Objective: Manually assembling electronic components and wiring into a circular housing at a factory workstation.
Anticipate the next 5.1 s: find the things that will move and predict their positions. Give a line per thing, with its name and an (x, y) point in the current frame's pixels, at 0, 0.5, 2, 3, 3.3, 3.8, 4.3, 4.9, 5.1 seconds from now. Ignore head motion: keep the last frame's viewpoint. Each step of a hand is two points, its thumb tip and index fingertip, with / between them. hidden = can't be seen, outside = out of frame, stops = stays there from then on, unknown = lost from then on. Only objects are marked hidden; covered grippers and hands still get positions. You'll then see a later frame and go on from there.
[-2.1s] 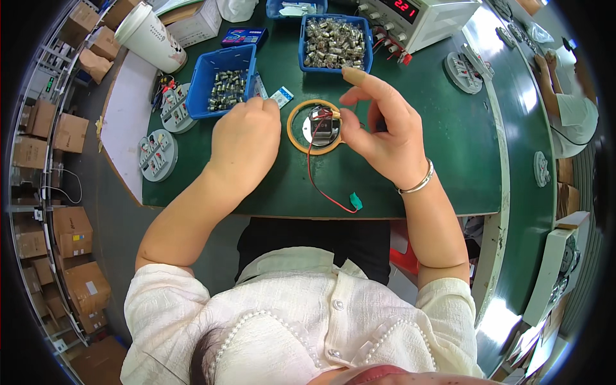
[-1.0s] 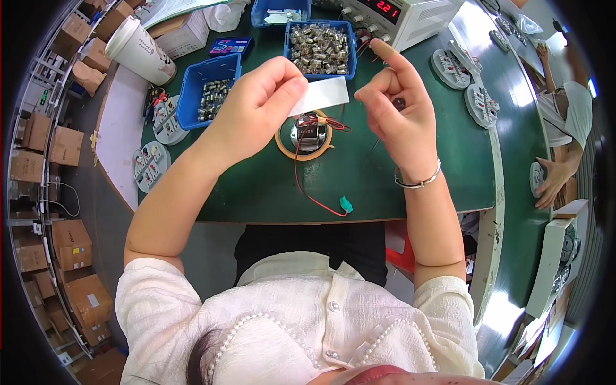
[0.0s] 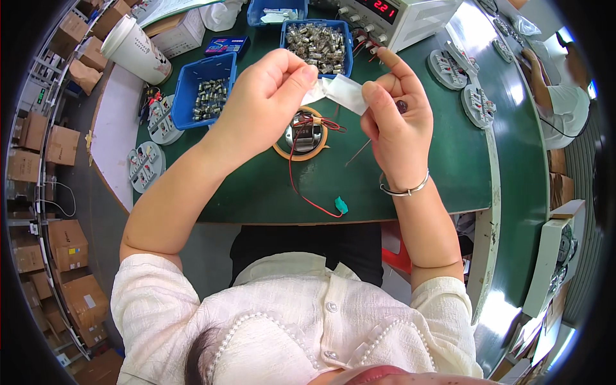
adhesive bandage: (343, 93) (385, 74) (394, 67) (379, 73) (379, 73) (390, 66) (390, 69) (386, 68) (378, 76)
torn white bandage wrapper: (313, 92) (299, 59) outside hidden hidden hidden hidden hidden hidden
left hand: (314, 72)/(310, 81) (294, 44)/(296, 57) outside/(272, 11) (370, 73)/(354, 68) (363, 65)/(360, 73) outside (384, 64)/(366, 74) (375, 67)/(376, 76) (368, 75)/(367, 84)
right hand: (367, 84)/(377, 55) (402, 72)/(407, 49) (416, 66)/(406, 43) (400, 70)/(384, 52) (401, 69)/(387, 53) (412, 65)/(404, 53) (400, 68)/(410, 54) (395, 65)/(370, 59) (394, 66)/(377, 53)

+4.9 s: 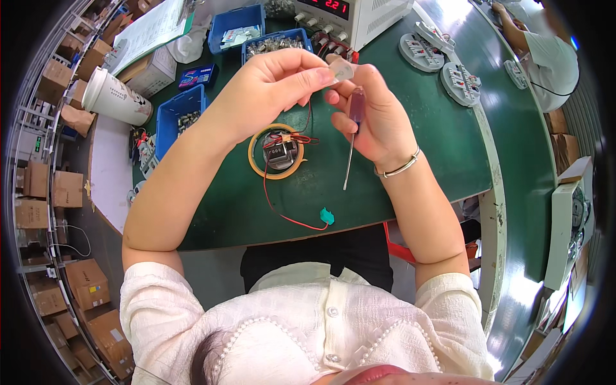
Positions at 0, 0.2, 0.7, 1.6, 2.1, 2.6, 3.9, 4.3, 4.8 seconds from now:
adhesive bandage: (343, 69) (337, 80) (344, 69) (267, 86) (371, 244) (365, 272) (364, 264) (368, 270) (370, 278)
purple-handled screwdriver: (354, 127) (353, 130) (360, 125) (348, 150) (342, 231) (339, 254) (343, 244) (342, 273) (339, 306)
left hand: (326, 73)/(333, 81) (323, 82)/(326, 91) (232, 22)/(217, 21) (245, 91)/(266, 92) (340, 278)/(333, 263) (333, 287)/(321, 285) (338, 280)/(325, 280) (337, 279)/(326, 277) (326, 273)/(326, 277)
right hand: (352, 64)/(329, 63) (352, 65)/(335, 55) (356, 61)/(361, 43) (349, 76)/(297, 69) (375, 233)/(305, 158) (335, 272)/(297, 185) (341, 257)/(311, 173) (342, 261)/(310, 175) (352, 277)/(303, 197)

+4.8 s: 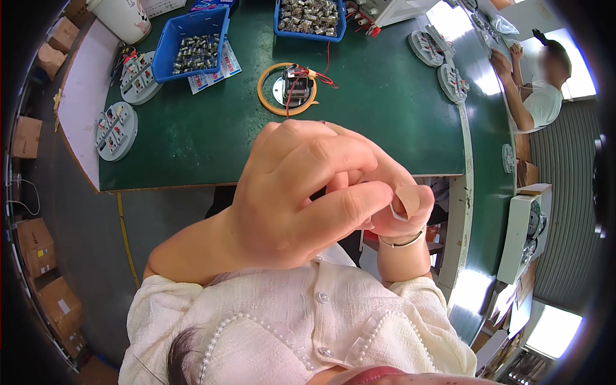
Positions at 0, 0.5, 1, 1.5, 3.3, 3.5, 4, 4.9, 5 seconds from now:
adhesive bandage: (405, 200) (378, 204) (374, 215) (376, 176) (368, 187) (363, 186) (370, 188) (375, 190) (378, 193)
purple-handled screwdriver: (362, 239) (366, 236) (380, 195) (403, 184) (387, 183) (384, 180) (383, 184) (359, 223) (360, 223)
left hand: (354, 198)/(376, 188) (348, 205)/(372, 193) (341, 192)/(368, 182) (345, 202)/(368, 165) (361, 189)/(356, 182) (358, 176)/(357, 178) (367, 180)/(365, 184) (372, 185)/(380, 183) (371, 190)/(380, 186)
right hand: (388, 199)/(326, 124) (387, 222)/(325, 136) (381, 219)/(332, 126) (361, 183)/(425, 96) (355, 202)/(379, 104) (350, 199)/(386, 100) (352, 197)/(379, 106) (364, 197)/(366, 117) (367, 196)/(365, 115)

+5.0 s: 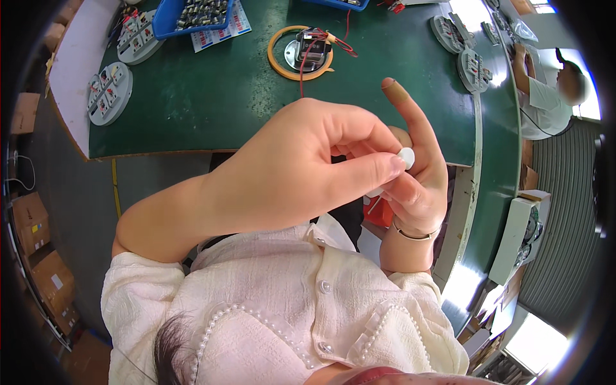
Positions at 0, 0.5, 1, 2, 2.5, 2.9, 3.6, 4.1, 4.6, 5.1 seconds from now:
adhesive bandage: (399, 174) (404, 189) (410, 203) (406, 154) (407, 162) (394, 169) (396, 176) (395, 181) (391, 183) (383, 186)
purple-handled screwdriver: (374, 205) (397, 187) (410, 176) (385, 194) (399, 177) (410, 163) (421, 167) (415, 168) stops
left hand: (395, 170)/(403, 166) (386, 190)/(405, 179) (386, 202)/(413, 196) (393, 193)/(398, 126) (384, 196)/(379, 162) (384, 191)/(368, 158) (388, 193)/(393, 140) (382, 191)/(392, 182) (389, 171)/(390, 161) (399, 170)/(391, 178)
right hand: (388, 176)/(387, 88) (429, 186)/(378, 90) (435, 193)/(378, 93) (421, 144)/(390, 95) (415, 149)/(400, 96) (376, 156)/(421, 95) (391, 172)/(420, 95) (390, 183)/(404, 97) (374, 182)/(402, 91) (372, 184)/(408, 91)

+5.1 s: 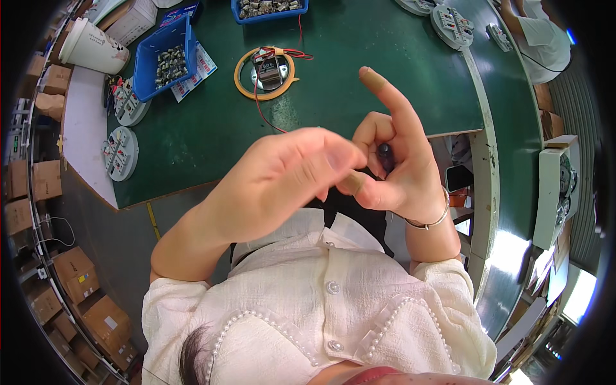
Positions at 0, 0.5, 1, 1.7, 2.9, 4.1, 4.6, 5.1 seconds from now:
purple-handled screwdriver: (385, 155) (380, 165) (413, 163) (415, 135) (417, 132) hidden (418, 136) (414, 133)
blue bin of small metal parts: (166, 59) (166, 59) (166, 59) (161, 8) outside stops
sheet of wrapped bandages: (196, 73) (196, 73) (196, 73) (196, 73) (196, 73) (192, 44) (172, 28) (172, 28)
left hand: (354, 164)/(358, 172) (368, 178)/(364, 191) (234, 124)/(229, 105) (155, 43)/(154, 33) (200, 53)/(197, 21) (170, 63)/(172, 53) (172, 37)/(185, 13) (171, 35)/(191, 17)
right hand: (346, 182)/(362, 75) (343, 195)/(360, 83) (421, 129)/(420, 126) (439, 78)/(426, 73) (444, 79)/(427, 73) unknown

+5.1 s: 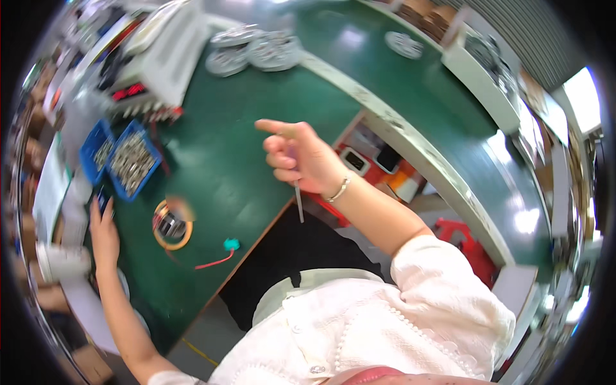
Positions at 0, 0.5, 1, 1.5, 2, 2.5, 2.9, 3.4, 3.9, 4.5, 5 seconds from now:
purple-handled screwdriver: (295, 183) (373, 156) hidden hidden hidden hidden (354, 184) (299, 267) (309, 250) hidden hidden
small dark blue box: (103, 199) (94, 211) (94, 211) (94, 211) (94, 211) (94, 211) (94, 211) (94, 211) (94, 211) (94, 211) hidden
round gray housing: (274, 49) (274, 49) (265, 50) (229, 146) (157, 257) (202, 281) (204, 281) (203, 282) (201, 287) (210, 262) (221, 251)
round gray housing: hidden hidden hidden hidden (224, 162) (282, 112) (302, 137) (260, 226) (272, 212) (255, 203) (244, 212)
round gray housing: hidden hidden (272, 64) (260, 86) (244, 116) (226, 157) stops
green connector with red wire: (231, 244) (231, 244) (231, 244) (231, 244) (231, 244) (231, 244) (231, 244) (231, 244) (231, 244) (231, 244) (231, 212)
left hand: (105, 221)/(107, 200) (120, 255)/(106, 231) (210, 273)/(193, 265) (258, 166)/(214, 131) (143, 284)/(158, 210) (167, 297)/(205, 246) (167, 294)/(208, 245) (166, 313)/(188, 255) (163, 326)/(186, 262) (239, 266)/(187, 257) (249, 271)/(207, 251)
right hand: (286, 121)/(258, 125) (346, 102)/(338, 101) (268, 37)/(285, 36) (252, 114)/(249, 95) (241, 186)/(230, 146) (306, 118)/(311, 111) (328, 136)/(324, 146) (292, 242)/(279, 210) (317, 208)/(295, 183) (259, 212)/(239, 192) (234, 220)/(221, 209)

